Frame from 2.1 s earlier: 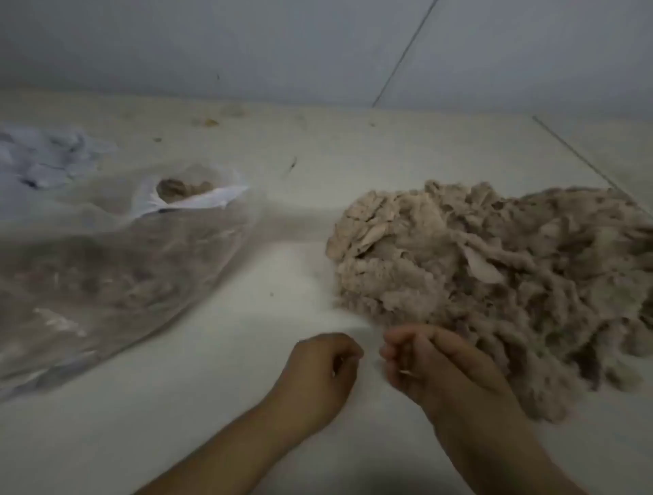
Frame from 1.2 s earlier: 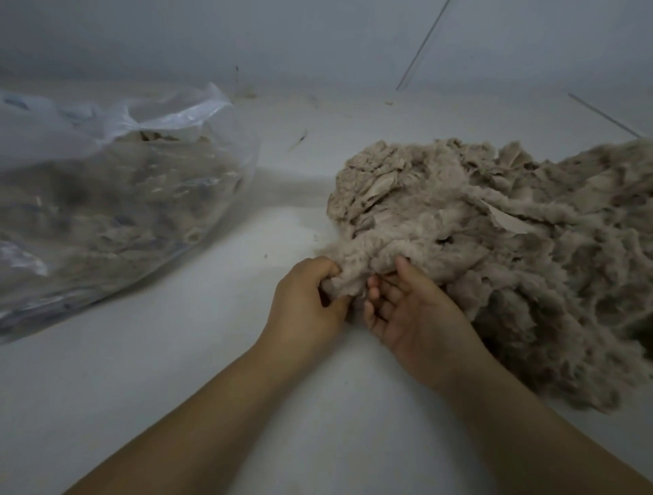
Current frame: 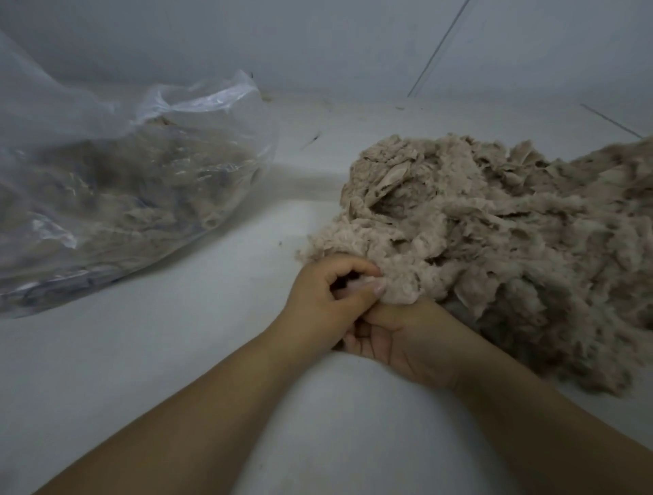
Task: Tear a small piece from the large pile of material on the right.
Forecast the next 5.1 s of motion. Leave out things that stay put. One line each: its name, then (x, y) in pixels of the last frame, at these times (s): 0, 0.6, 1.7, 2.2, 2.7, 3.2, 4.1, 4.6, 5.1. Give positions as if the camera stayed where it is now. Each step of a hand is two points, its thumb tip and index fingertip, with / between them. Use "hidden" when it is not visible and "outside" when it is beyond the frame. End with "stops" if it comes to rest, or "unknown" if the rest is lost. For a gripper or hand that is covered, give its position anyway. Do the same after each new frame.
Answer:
oval beige fiber scrap: hidden hidden (329, 299) (329, 311) (352, 286) (353, 276) (351, 297) (355, 287) (355, 293)
left hand: (379, 285)/(380, 275) (330, 295)/(351, 289) (345, 274)/(344, 269) (352, 285)/(344, 279) (350, 287)/(359, 275) (361, 276)/(369, 270) (358, 280)/(363, 266) (321, 244)/(324, 266) (355, 337)/(350, 339)
right hand: (343, 294)/(321, 287) (354, 264)/(323, 265) (380, 247)/(348, 250) (401, 249)/(375, 251) (364, 265)/(354, 249) (370, 258)/(335, 264) (358, 286)/(338, 288) (368, 280)/(354, 278) (364, 278)/(352, 274)

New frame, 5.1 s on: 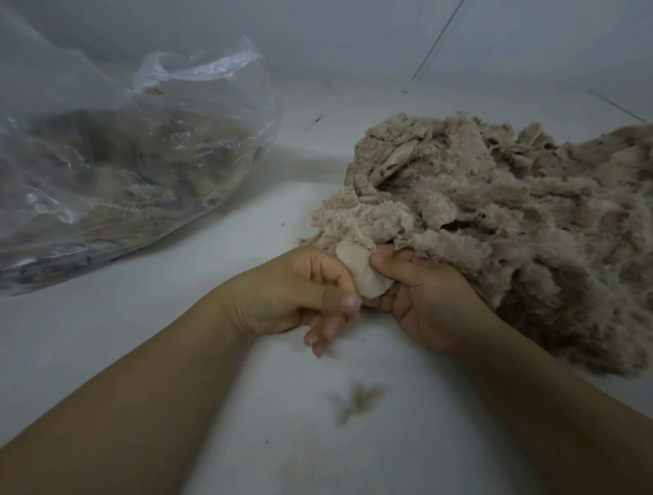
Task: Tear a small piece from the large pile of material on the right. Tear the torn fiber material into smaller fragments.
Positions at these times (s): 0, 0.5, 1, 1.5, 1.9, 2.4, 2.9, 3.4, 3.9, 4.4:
oval beige fiber scrap: (363, 268) (289, 234) (262, 216) stops
flat beige fiber scrap: hidden hidden hidden hidden hidden (346, 251) (367, 259) (359, 260) (364, 257) (370, 267)
left hand: (362, 314)/(356, 316) (279, 225)/(271, 220) (334, 266)/(337, 260) (279, 257)/(274, 271) (330, 257)/(325, 268) (331, 266)/(327, 274) (348, 272)/(342, 257) (344, 250)/(341, 254) (325, 238)/(335, 228) (318, 244)/(331, 239)
right hand: (370, 258)/(358, 253) (392, 231)/(355, 259) (405, 222)/(353, 230) (408, 225)/(366, 225) (410, 221)/(367, 219) (386, 231)/(361, 221) (366, 255)/(349, 245) (380, 241)/(354, 238) (377, 243)/(357, 232) (383, 263)/(359, 247)

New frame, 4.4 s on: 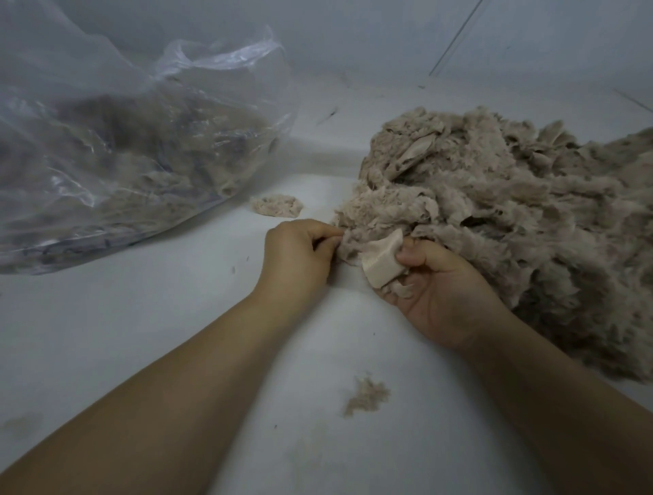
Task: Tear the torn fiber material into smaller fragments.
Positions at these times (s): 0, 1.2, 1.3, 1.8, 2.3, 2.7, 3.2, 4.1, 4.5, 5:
flat beige fiber scrap: (384, 260) (371, 261) (388, 256) (391, 257) (364, 249) (214, 230) stops
ragged beige fiber scrap: hidden hidden hidden hidden hidden (332, 226) (380, 266) (366, 242) (377, 261) (380, 259)
small tapered fiber tuft: hidden hidden (342, 232) (370, 339) (376, 347) stops
small round fiber tuft: hidden hidden hidden (400, 315) (424, 363) stops
left hand: (331, 236)/(343, 232) (342, 232)/(350, 234) (329, 227)/(334, 231) (391, 319)/(388, 319) (363, 244)/(361, 253) (346, 238)/(318, 222) (367, 259)/(379, 260) (345, 243)/(357, 234) (357, 261)/(381, 252) (366, 261)/(354, 257)
right hand: (396, 256)/(372, 240) (385, 242)/(349, 247) (395, 233)/(365, 233) (397, 233)/(365, 233) (387, 240)/(355, 242) (395, 240)/(362, 235) (387, 239)/(356, 229) (385, 239)/(358, 233) (378, 255)/(359, 234) (385, 252)/(374, 235)

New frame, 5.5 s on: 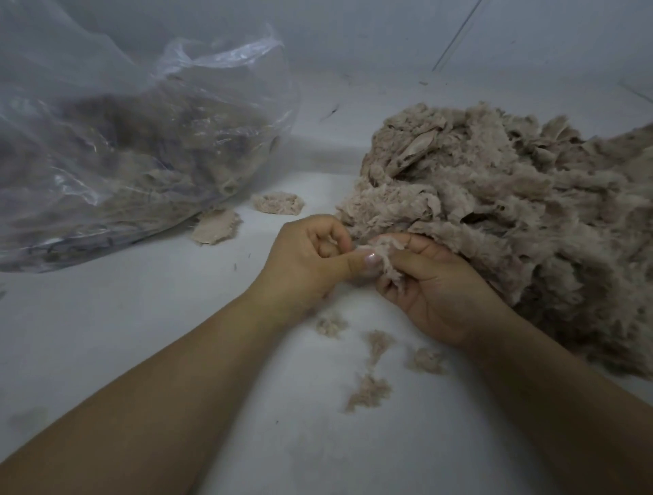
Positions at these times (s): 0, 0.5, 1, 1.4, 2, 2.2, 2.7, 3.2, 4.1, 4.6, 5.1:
ragged beige fiber scrap: (386, 257) (374, 258) (381, 253) (389, 248) (371, 246) (369, 234) (237, 195) (223, 211) stops
flat pale beige fiber scrap: hidden hidden hidden hidden hidden hidden hidden hidden (360, 237) (380, 277) (370, 278)
small fluffy fiber tuft: (331, 326) (331, 326) (331, 326) (342, 368) stops
left hand: (381, 258)/(352, 256) (350, 243)/(357, 242) (334, 233)/(334, 247) (363, 324)/(385, 315) (368, 254)/(365, 261) (363, 248)/(362, 255) (280, 199)/(284, 196) (340, 253)/(352, 247) (362, 226)/(359, 230) (379, 249)/(379, 237) (374, 247)/(378, 245)
right hand: (381, 249)/(366, 239) (378, 254)/(369, 245) (387, 246)/(382, 249) (391, 239)/(376, 224) (382, 240)/(354, 243) (374, 255)/(354, 241) (377, 259)/(362, 246) (394, 230)/(363, 225) (391, 229)/(364, 245) (378, 250)/(350, 248) (374, 258)/(349, 262)

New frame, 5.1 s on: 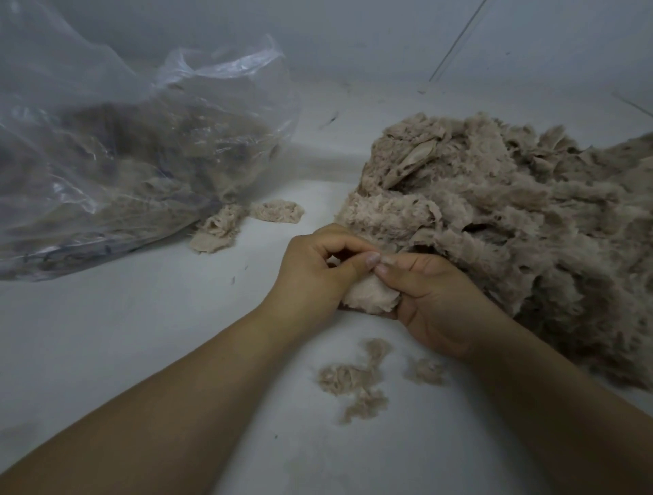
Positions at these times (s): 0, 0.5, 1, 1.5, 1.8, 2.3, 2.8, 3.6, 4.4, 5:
flat pale beige fiber scrap: (369, 288) (382, 273) (384, 266) (378, 264) (376, 267) (245, 194) (238, 207) stops
left hand: (373, 257)/(378, 255) (383, 272)/(369, 259) (384, 292)/(367, 310) (365, 257)/(359, 261) (367, 247)/(350, 256) (260, 203)/(276, 216) (369, 270)/(375, 267) (363, 259)/(359, 222) (358, 252)/(354, 244) (348, 232)/(352, 227)
right hand: (373, 267)/(349, 271) (384, 247)/(354, 259) (393, 244)/(368, 249) (390, 238)/(352, 251) (393, 237)/(355, 250) (376, 262)/(365, 253) (394, 238)/(363, 231) (412, 224)/(371, 234) (407, 228)/(384, 232) (395, 233)/(372, 228)

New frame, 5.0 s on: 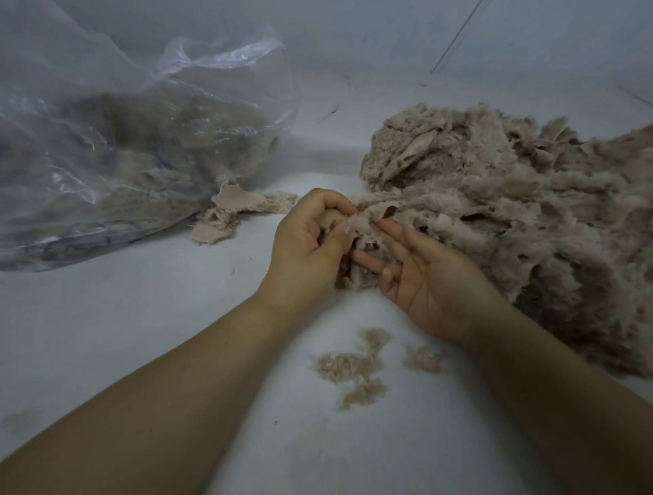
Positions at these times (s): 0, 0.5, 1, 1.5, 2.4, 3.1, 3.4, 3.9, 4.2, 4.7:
oblong beige fiber scrap: (359, 233) (367, 236) (366, 234) (384, 251) (399, 239) (385, 266) (374, 278) (378, 264) (325, 245) (241, 216)
left hand: (348, 222)/(352, 217) (349, 216)/(353, 214) (354, 218)/(358, 219) (354, 251)/(352, 256) (367, 295)/(344, 320) (383, 267)/(367, 277) (387, 240)/(357, 247) (379, 240)/(367, 261) (282, 209)/(277, 208) (354, 247)/(372, 218)
right hand: (395, 224)/(372, 219) (370, 254)/(361, 249) (381, 238)/(373, 231) (389, 234)/(371, 228) (414, 218)/(375, 230) (377, 235)/(353, 268) (368, 252)/(352, 265) (380, 236)/(348, 260) (394, 231)/(374, 251) (402, 226)/(366, 236)

